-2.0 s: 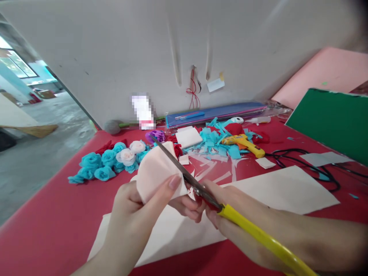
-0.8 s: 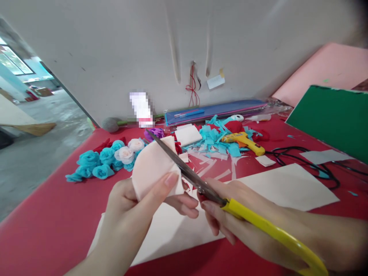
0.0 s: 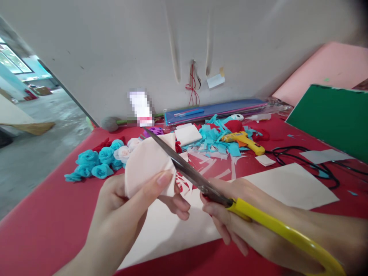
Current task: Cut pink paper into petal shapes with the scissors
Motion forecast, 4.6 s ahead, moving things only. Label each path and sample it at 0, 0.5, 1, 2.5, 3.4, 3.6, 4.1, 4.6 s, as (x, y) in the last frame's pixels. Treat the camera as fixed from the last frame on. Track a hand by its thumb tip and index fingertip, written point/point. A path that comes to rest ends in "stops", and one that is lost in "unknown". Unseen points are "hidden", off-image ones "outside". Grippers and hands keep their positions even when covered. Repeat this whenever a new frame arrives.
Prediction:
scissors with yellow and red handles: (217, 195) (221, 195) (213, 195) (215, 193) (213, 192) (213, 192) (221, 147) (237, 140)
folded pale pink paper stack: (149, 166) (142, 162) (145, 163) (145, 162) (153, 168) (153, 169) (173, 181) (196, 185)
left hand: (173, 175)/(184, 196) (164, 172)/(165, 199) (167, 172)/(158, 205) (155, 171)/(134, 202) (162, 177)/(138, 206) (159, 177)/(131, 201) (186, 186)/(171, 214) (197, 195)/(188, 178)
right hand: (203, 209)/(213, 218) (204, 204)/(221, 218) (202, 209)/(202, 218) (198, 202)/(213, 223) (196, 197)/(213, 218) (197, 197)/(217, 219) (199, 183)/(206, 193) (209, 174)/(229, 184)

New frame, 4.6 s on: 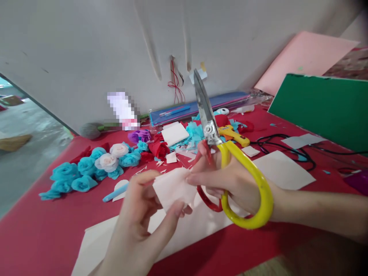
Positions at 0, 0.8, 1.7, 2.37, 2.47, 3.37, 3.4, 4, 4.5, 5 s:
scissors with yellow and red handles: (213, 138) (206, 167) (210, 145) (218, 162) (218, 163) (202, 194) (202, 194) (201, 194) (203, 180) (199, 194)
folded pale pink paper stack: (174, 189) (151, 177) (178, 200) (173, 209) (174, 207) (123, 200) (123, 200) (123, 199) (119, 195) (120, 195)
left hand: (178, 200)/(167, 183) (141, 184)/(144, 176) (189, 227)/(171, 172) (183, 209)/(189, 219) (184, 209)/(191, 233) (146, 187)/(139, 234) (146, 187)/(138, 235) (154, 182)/(145, 229) (145, 181)/(140, 226) (143, 182)/(142, 230)
right hand: (185, 177)/(209, 184) (200, 185)/(191, 184) (192, 182)/(210, 205) (189, 195)/(190, 177) (190, 195)/(189, 176) (188, 204)/(194, 213) (188, 205)/(194, 213) (186, 202)/(201, 218) (192, 194)/(196, 203) (192, 197)/(196, 213)

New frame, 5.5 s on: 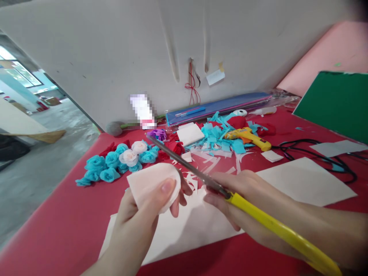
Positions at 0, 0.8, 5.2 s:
scissors with yellow and red handles: (220, 189) (220, 149) (194, 208)
folded pale pink paper stack: (154, 186) (190, 194) (177, 190)
left hand: (171, 179)/(173, 219) (200, 192)/(204, 195) (179, 173)/(172, 171)
right hand: (205, 194)/(216, 205) (210, 193)/(217, 187) unknown

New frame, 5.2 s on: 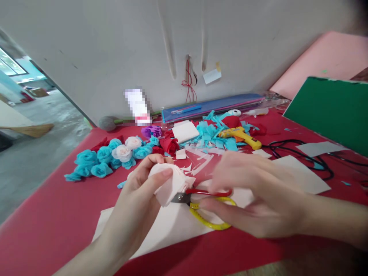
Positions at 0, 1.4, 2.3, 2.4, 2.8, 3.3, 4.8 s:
scissors with yellow and red handles: (185, 199) (185, 199) (185, 199) (185, 199) (182, 198) (180, 168) (191, 193)
folded pale pink paper stack: (170, 182) (174, 188) (154, 170) (152, 168) (120, 153) (113, 158) (147, 167)
left hand: (172, 167)/(165, 164) (192, 188)/(202, 214) (166, 166)/(158, 195) (162, 163)/(154, 191) (138, 148)/(129, 179) (127, 152)/(123, 187) (162, 163)/(157, 199)

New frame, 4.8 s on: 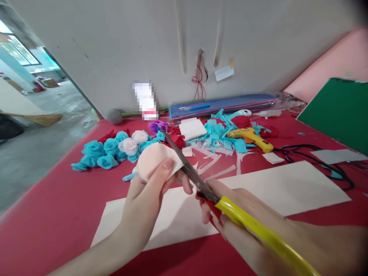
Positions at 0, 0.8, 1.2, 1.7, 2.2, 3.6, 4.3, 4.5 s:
scissors with yellow and red handles: (208, 192) (210, 190) (213, 198) (214, 208) (214, 207) (243, 140) (232, 138) (235, 139)
folded pale pink paper stack: (158, 161) (162, 161) (153, 164) (159, 171) (163, 175) (194, 189) (191, 174) (193, 178)
left hand: (173, 159)/(168, 196) (173, 160)/(169, 193) (174, 160)/(163, 199) (179, 166)/(165, 210) (185, 173)/(175, 214) (176, 161)/(196, 179) (196, 177)/(194, 178) (196, 181)/(195, 184)
right hand: (216, 222)/(208, 212) (202, 199)/(205, 207) (207, 225)/(197, 210) (209, 229)/(202, 221) (208, 226)/(202, 219) (206, 186)/(220, 186) (204, 175)/(214, 181) (205, 173)/(221, 192)

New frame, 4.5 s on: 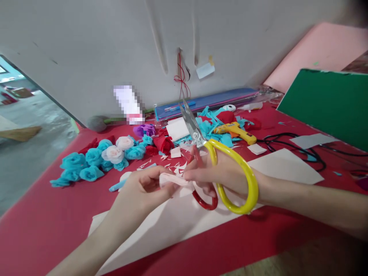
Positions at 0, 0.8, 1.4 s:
scissors with yellow and red handles: (200, 140) (202, 145) (202, 149)
folded pale pink paper stack: (175, 181) (174, 180) (176, 191)
left hand: (180, 183)/(179, 187) (181, 180)/(176, 185) (194, 200)/(185, 168)
right hand: (185, 175)/(204, 191) (184, 183)/(203, 201) (183, 186)/(208, 212)

